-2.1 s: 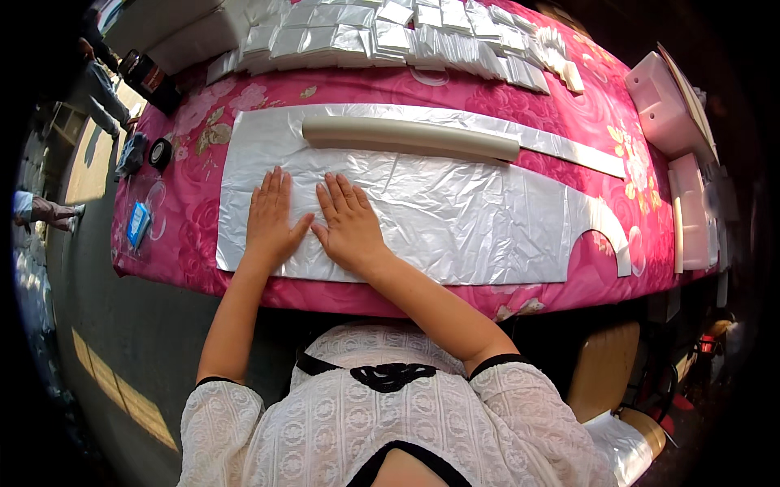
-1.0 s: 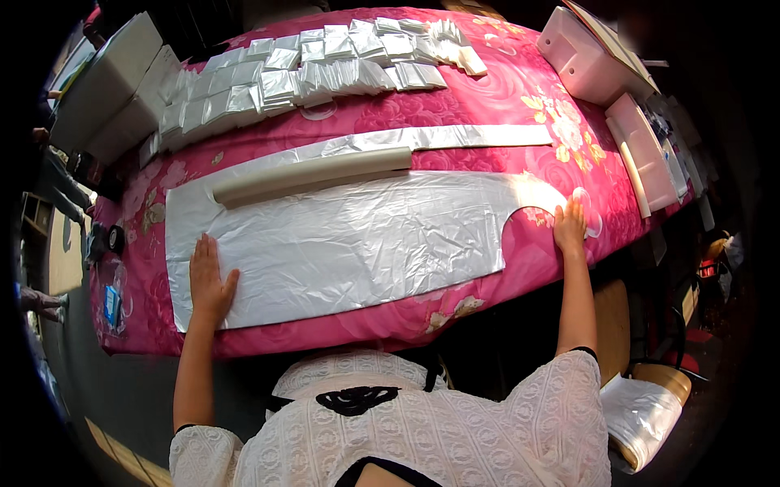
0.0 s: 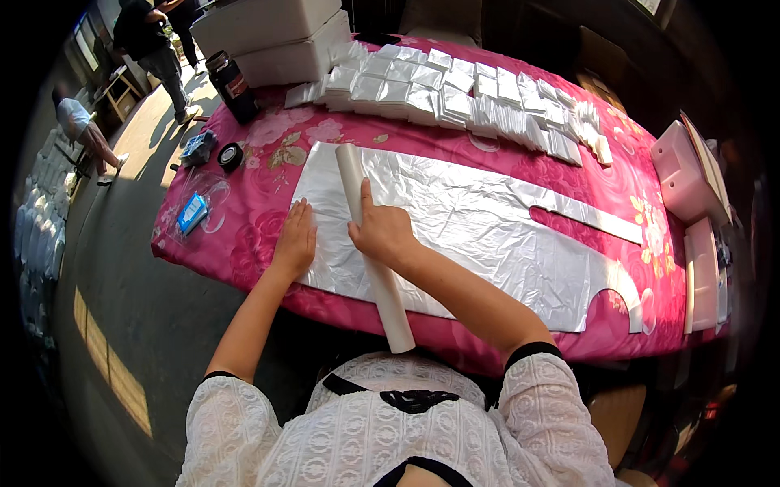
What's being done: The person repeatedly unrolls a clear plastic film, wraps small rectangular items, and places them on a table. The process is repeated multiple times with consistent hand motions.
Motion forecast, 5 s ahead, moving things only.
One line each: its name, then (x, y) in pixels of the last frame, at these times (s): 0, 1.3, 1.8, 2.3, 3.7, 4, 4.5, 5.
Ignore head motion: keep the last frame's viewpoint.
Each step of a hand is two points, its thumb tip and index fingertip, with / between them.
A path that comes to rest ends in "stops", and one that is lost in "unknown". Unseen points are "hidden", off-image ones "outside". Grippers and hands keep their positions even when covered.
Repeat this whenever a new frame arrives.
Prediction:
white plastic tube: (373, 250) (612, 298) (574, 285) (482, 281) (482, 281) (501, 285) (507, 290) (507, 291)
thin white plastic apron: (445, 225) (458, 253) (457, 250) (467, 255) (490, 255) (452, 251) (430, 243) (438, 239)
left hand: (315, 229)/(309, 205) (285, 225)/(288, 201) (293, 228)/(293, 203) (436, 294)/(440, 249) (483, 280)/(485, 280) (369, 236)/(368, 240) (329, 225)/(330, 225) (491, 278)/(500, 246)
right hand: (355, 226)/(374, 180) (619, 267)/(639, 253) (575, 258)/(597, 230) (495, 250)/(515, 228) (481, 340)/(495, 311) (477, 359)/(498, 354) (493, 364)/(501, 360) (493, 365)/(499, 363)

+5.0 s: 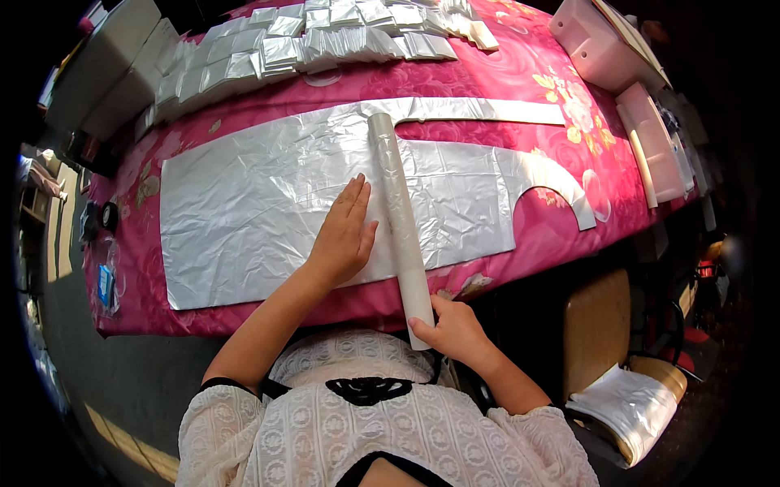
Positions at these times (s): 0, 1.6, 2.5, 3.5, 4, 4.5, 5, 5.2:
white plastic tube: (403, 229) (403, 202) (258, 235) (195, 252) (251, 237) (266, 245) (273, 252) (272, 288)
thin white plastic apron: (292, 207) (276, 193) (192, 236) (173, 218) (234, 193) (257, 198) (270, 200) (274, 236)
left hand: (369, 225)/(364, 186) (389, 232)/(381, 191) (186, 292)/(184, 262) (202, 338)/(226, 306) (269, 323)/(271, 305) (276, 317)/(272, 286) (257, 288)/(276, 286) (252, 318)/(276, 321)
right hand: (411, 321)/(423, 312) (180, 259)/(191, 218) (233, 373)/(205, 344) (148, 217)/(160, 211) (210, 212)/(220, 203) (230, 215)/(245, 213) (246, 221)/(259, 213) (311, 141)/(318, 139)

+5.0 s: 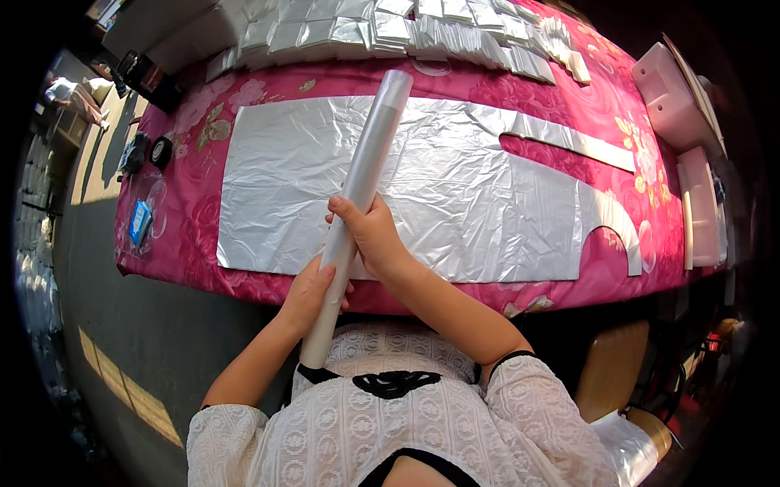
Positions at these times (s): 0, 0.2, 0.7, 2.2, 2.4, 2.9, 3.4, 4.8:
white plastic tube: (347, 229) (334, 265) (331, 284) (418, 213) (418, 213) (526, 147) (412, 169) (417, 126)
thin white plastic apron: (364, 177) (356, 214) (356, 237) (415, 189) (415, 187) (418, 190) (410, 215) (410, 228)
left hand: (331, 264)/(345, 265) (314, 294)/(333, 301) (318, 329)/(330, 316) (402, 324)/(414, 265) (402, 329)/(412, 271) (405, 329)/(419, 271) (408, 314)/(426, 286) (392, 258)/(402, 225)
right hand: (337, 193)/(345, 187) (418, 128)/(419, 127) (391, 155)/(391, 162) (442, 107)/(443, 108) (445, 118)/(451, 102) (536, 181)/(538, 150) (432, 178)/(415, 155) (433, 250)/(423, 238)

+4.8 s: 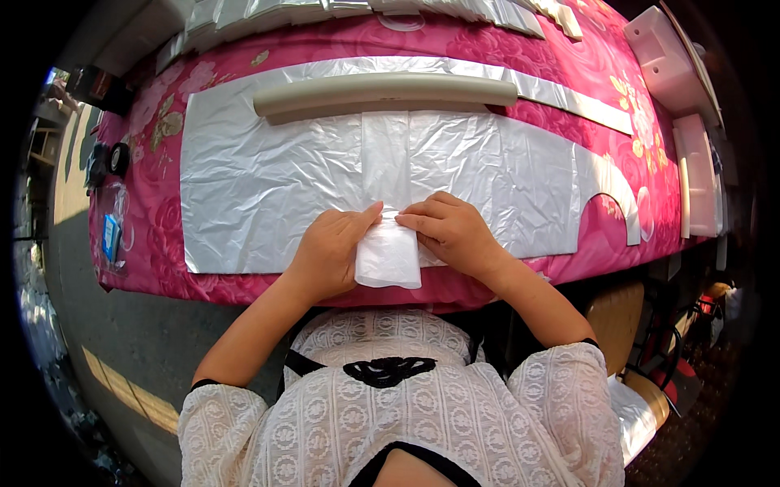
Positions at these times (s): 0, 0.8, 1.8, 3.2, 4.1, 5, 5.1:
thin white plastic apron: (388, 207) (388, 181) (384, 216) (387, 191) (383, 199) stops
left hand: (369, 244)/(377, 206) (397, 231)/(387, 175) (361, 255)/(375, 218) (418, 222)/(371, 153) (414, 210)/(382, 147) (371, 247)/(377, 209) (363, 247)/(369, 212)
right hand: (416, 229)/(402, 217) (407, 187)/(416, 174) (412, 221)/(402, 215) (394, 187)/(408, 201) (405, 197)/(420, 189) stops

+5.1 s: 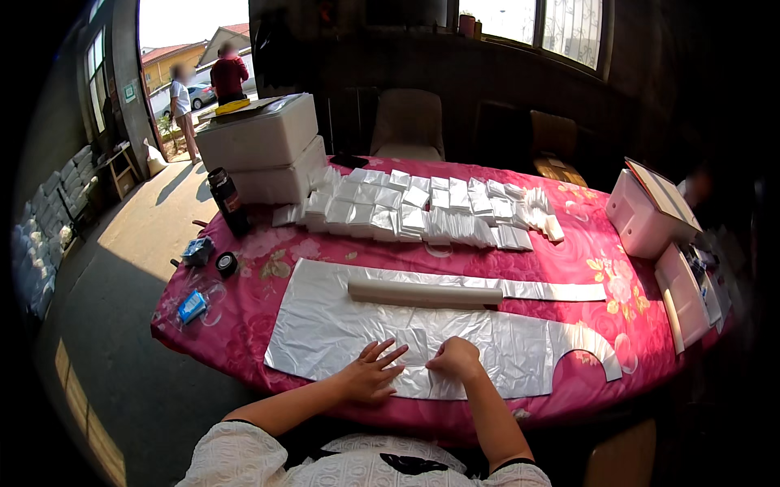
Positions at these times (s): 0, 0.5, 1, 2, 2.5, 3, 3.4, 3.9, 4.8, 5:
white plastic tube: (425, 293) (425, 293) (425, 293) (425, 293) (433, 290) (453, 335) (461, 346) (460, 347) (464, 346) (469, 350)
thin white plastic apron: (412, 351) (416, 353) (363, 405) (527, 243) stops
thin white plastic apron: (390, 324) (390, 324) (390, 324) (390, 324) (390, 324) (390, 324) (390, 324) (431, 333) (418, 340) (407, 340)
left hand: (394, 390)/(402, 368) (384, 396)/(391, 382) (361, 425)/(371, 428) (407, 399)/(416, 391) (423, 398)/(433, 390) (448, 377)/(446, 342) (469, 390)/(465, 351) (471, 391)/(468, 353) (358, 340)/(359, 345) (342, 334)/(342, 337)
right hand: (428, 366)/(440, 364) (432, 358)/(433, 354) (351, 414)/(358, 385) (523, 249)/(536, 245) (492, 323)/(492, 302) (450, 406)/(468, 392) (522, 363)/(533, 341) (587, 347)/(589, 346) (447, 416)/(470, 418) (461, 417)/(476, 421)

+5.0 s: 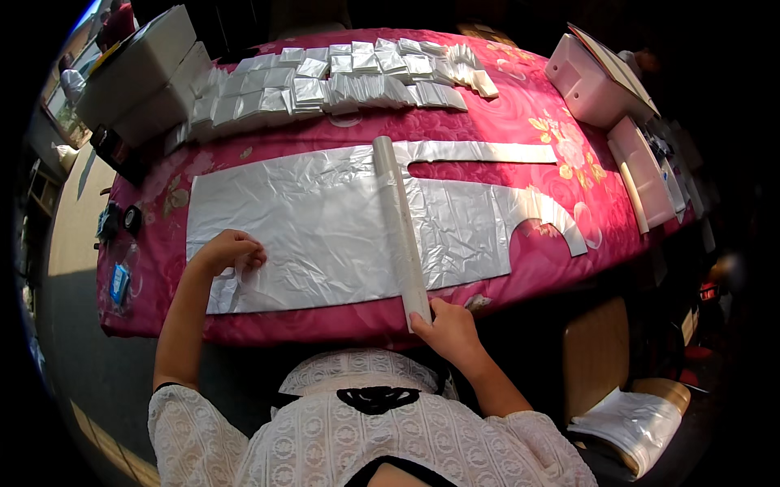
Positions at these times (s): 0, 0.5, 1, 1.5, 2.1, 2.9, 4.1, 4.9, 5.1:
white plastic tube: (401, 233) (409, 250) (407, 250) (405, 249) (405, 249) (407, 251) (207, 259) (300, 254) (314, 265)
thin white plastic apron: (335, 231) (318, 231) (314, 226) (320, 225) (306, 222) (294, 225) (217, 245) (314, 211) (328, 221)
left hand: (256, 247)/(260, 250) (268, 222)/(268, 194) (390, 257)/(385, 222) unknown
right hand: (411, 315)/(431, 315) (419, 342)/(436, 341) (411, 296)/(432, 311) (464, 134)/(442, 138) (246, 189)/(259, 171) (424, 273)/(414, 234) (193, 269)/(181, 235) (287, 212)/(291, 201) (304, 219)/(313, 212)

